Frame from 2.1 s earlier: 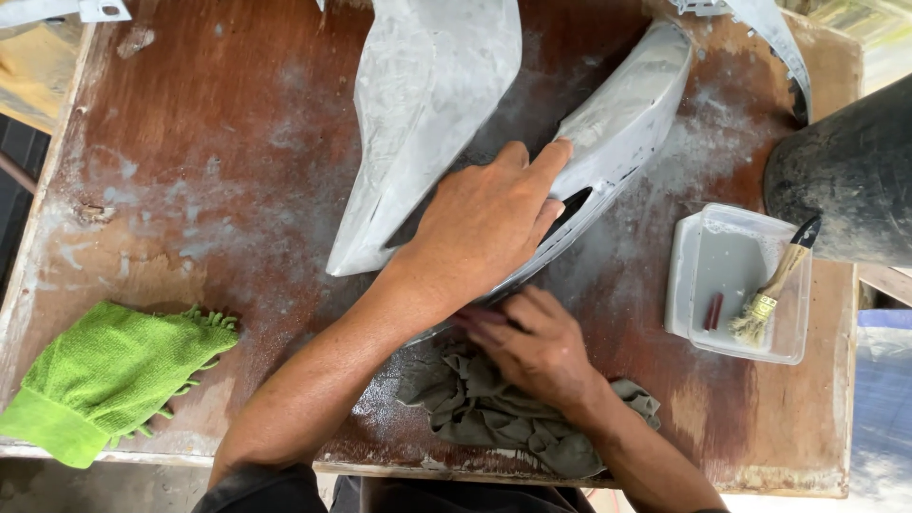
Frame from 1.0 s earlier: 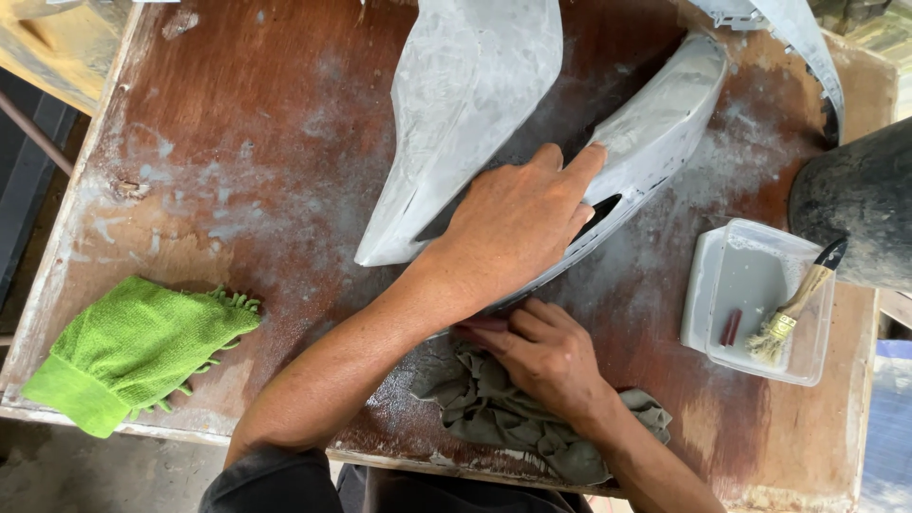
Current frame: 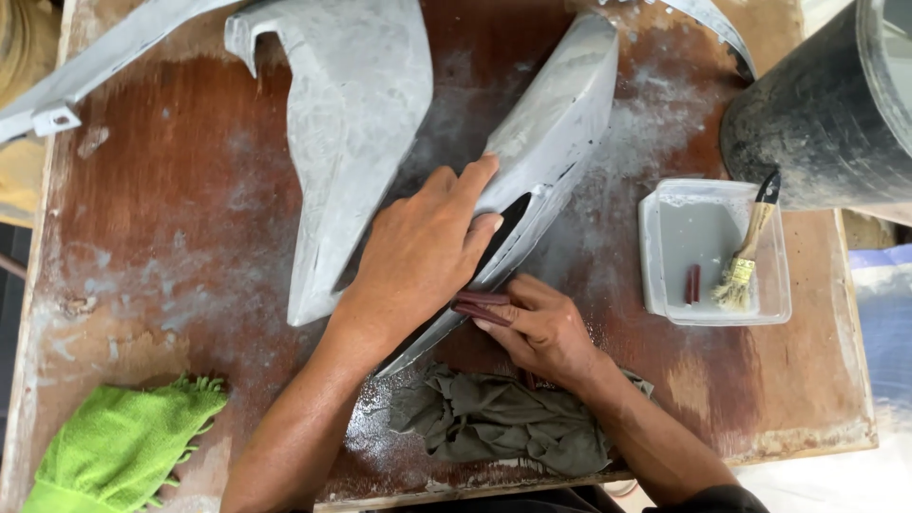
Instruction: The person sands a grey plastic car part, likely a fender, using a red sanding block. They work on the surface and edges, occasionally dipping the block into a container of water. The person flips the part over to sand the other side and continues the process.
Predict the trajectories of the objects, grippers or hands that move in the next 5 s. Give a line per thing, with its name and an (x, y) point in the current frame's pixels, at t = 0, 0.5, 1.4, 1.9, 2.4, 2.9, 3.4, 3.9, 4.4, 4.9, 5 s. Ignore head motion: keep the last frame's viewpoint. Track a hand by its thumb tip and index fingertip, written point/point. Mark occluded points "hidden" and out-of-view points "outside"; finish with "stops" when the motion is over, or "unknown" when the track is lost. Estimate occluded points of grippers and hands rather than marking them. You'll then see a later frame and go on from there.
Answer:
red sanding block: (482, 305) (526, 243) (542, 212) (547, 211) (539, 212) (517, 243) (520, 243) (523, 246) (486, 294) (495, 276) (504, 264)
right hand: (482, 322)/(465, 304) (522, 259)/(520, 247) (532, 234)/(529, 208) (538, 228)/(529, 212) (530, 232)/(523, 212) (508, 261)/(501, 246) (516, 263)/(509, 248) (515, 263)/(507, 253) (481, 308)/(475, 302) (488, 294)/(488, 283) (498, 286)/(493, 276)

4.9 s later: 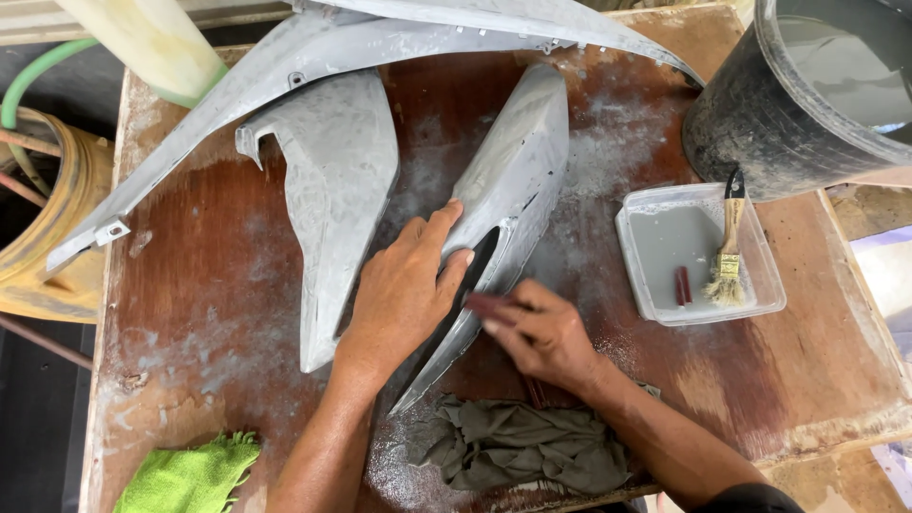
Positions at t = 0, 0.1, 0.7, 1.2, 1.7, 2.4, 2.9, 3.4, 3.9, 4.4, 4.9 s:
red sanding block: (490, 306) (497, 294) (462, 340) (480, 315) (480, 313) (564, 250) (671, 240) (679, 253) (629, 220) (513, 263) (502, 296)
left hand: (463, 257)/(454, 208) (461, 255)/(453, 207) (458, 256)/(452, 208) (458, 257)/(452, 208) (458, 255)/(450, 209) (463, 252)/(457, 206) (646, 337)/(675, 289) (706, 318)/(652, 304) (552, 259)/(557, 234) (460, 260)/(445, 213) (452, 257)/(449, 210)
right hand: (486, 323)/(485, 314) (495, 314)/(489, 306) (454, 351)/(452, 344) (476, 334)/(474, 327) (476, 332)/(475, 325) (557, 266)/(557, 257) (666, 254)/(685, 266) (673, 253)/(691, 266) (614, 237)/(613, 235) (511, 288)/(514, 280) (499, 316)/(499, 308)

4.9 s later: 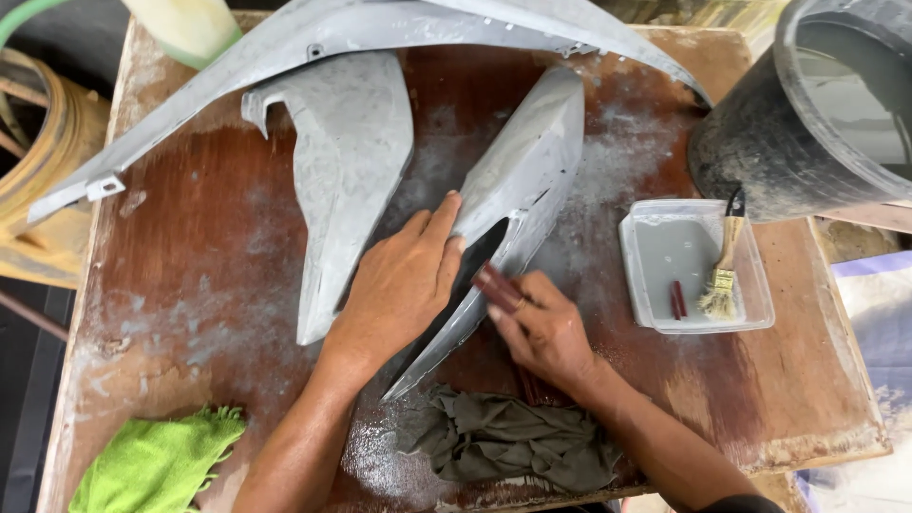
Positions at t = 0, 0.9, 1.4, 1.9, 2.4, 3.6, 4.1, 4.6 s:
red sanding block: (497, 288) (494, 299) (528, 225) (519, 223) (557, 212) (519, 248) (514, 262) (483, 291)
left hand: (455, 241)/(455, 196) (453, 240)/(451, 197) (457, 240)/(455, 197) (460, 239)/(455, 198) (471, 248)/(453, 193) (435, 286)/(439, 216) (444, 273)/(430, 225) (455, 259)/(433, 208)
right hand: (493, 307)/(493, 299) (486, 317)/(484, 304) (519, 248)/(516, 230) (513, 244)/(514, 233) (551, 231)/(541, 222) (522, 266)/(516, 250) (513, 280)/(504, 248) (488, 309)/(481, 293)

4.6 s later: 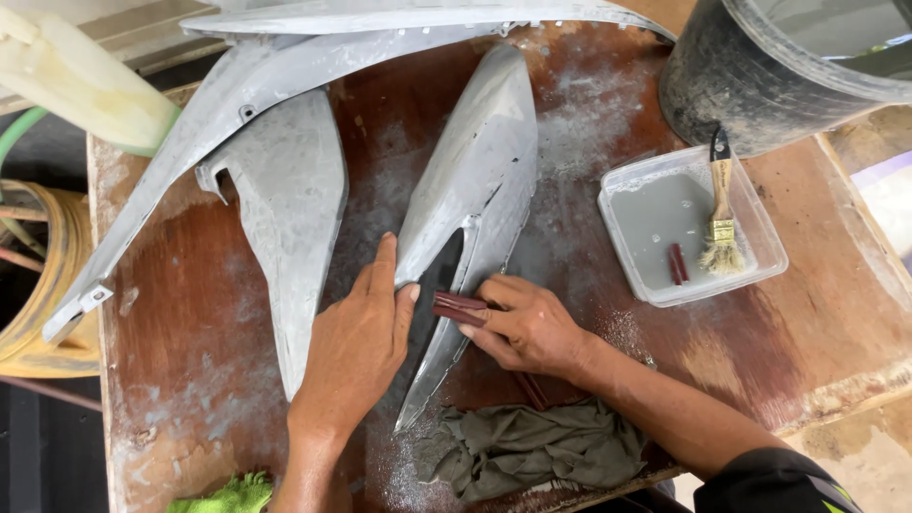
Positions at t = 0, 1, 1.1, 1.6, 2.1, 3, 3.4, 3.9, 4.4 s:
grey forked plastic body panel: (442, 201) (407, 240) (402, 247) (406, 244) (448, 251) (450, 247) (448, 247) (453, 251) (454, 255)
red sanding block: (459, 308) (530, 227) (540, 214) (528, 218) (544, 203) (491, 237) (504, 207) (520, 192) (515, 197)
left hand: (411, 290)/(381, 242) (350, 327)/(341, 281) (340, 336)/(337, 295) (404, 284)/(359, 238) (444, 296)/(407, 243) (461, 301)/(417, 232) (457, 299)/(416, 229) (462, 282)/(429, 231) (467, 282)/(425, 223)
right hand: (469, 324)/(456, 310) (528, 247)/(514, 231) (539, 236)/(527, 223) (529, 239)/(519, 235) (533, 234)/(531, 201) (485, 280)/(483, 222) (499, 246)/(500, 195) (506, 232)/(518, 179) (511, 237)/(511, 186)

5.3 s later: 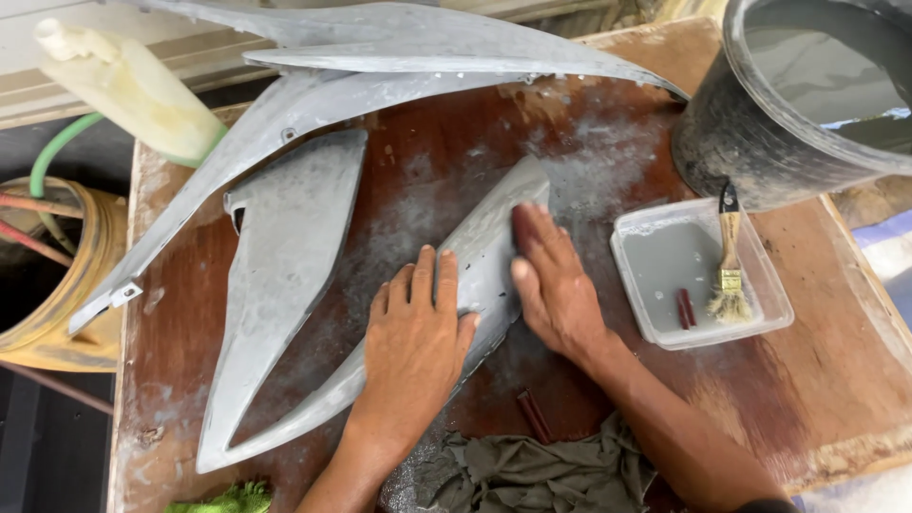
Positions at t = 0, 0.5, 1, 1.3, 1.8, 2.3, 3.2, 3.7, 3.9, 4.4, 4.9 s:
grey forked plastic body panel: (459, 288) (457, 284) (463, 281) (464, 280) (463, 280) (464, 280) (464, 275) stops
red sanding block: (523, 227) (531, 212) (509, 241) (543, 204) (552, 196) (544, 208) (545, 224) (527, 255) (537, 239) (531, 259) (516, 274)
left hand: (476, 316)/(443, 254) (471, 314)/(443, 258) (468, 314)/(441, 258) (468, 317)/(442, 258) (465, 317)/(441, 258) (462, 317)/(440, 258) (461, 312)/(440, 256) (461, 303)/(438, 248) stops
right hand: (515, 266)/(519, 217) (523, 241)/(530, 198) (506, 274)/(502, 230) (539, 223)/(532, 212) (545, 216)/(543, 198) (535, 236)/(536, 211) (524, 261)/(532, 255) (502, 305)/(525, 245) (515, 280)/(531, 251) (507, 305)/(529, 249) (494, 328)/(515, 266)

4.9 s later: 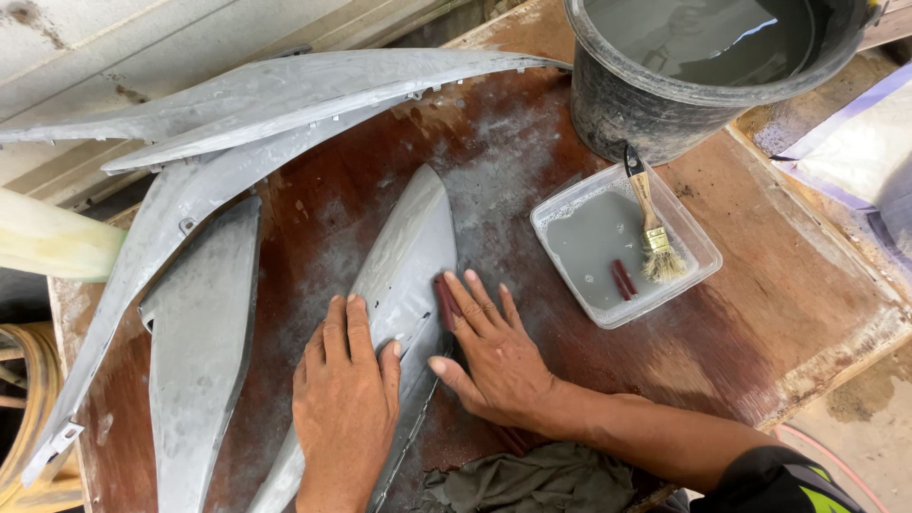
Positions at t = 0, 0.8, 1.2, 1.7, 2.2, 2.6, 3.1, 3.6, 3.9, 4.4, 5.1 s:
red sanding block: (445, 301) (446, 293) (451, 282) (436, 289) (426, 293) (420, 288) (417, 277) (423, 250) (423, 247) (455, 241) (453, 209)
right hand: (437, 361)/(443, 292) (442, 347)/(444, 284) (443, 333)/(446, 284) (439, 341)/(437, 286) (426, 345)/(424, 283) (420, 342)/(419, 294) (421, 327)/(413, 270) (426, 298)/(419, 242) (429, 296)/(422, 255) (442, 283)/(453, 250) (446, 234)/(450, 228)

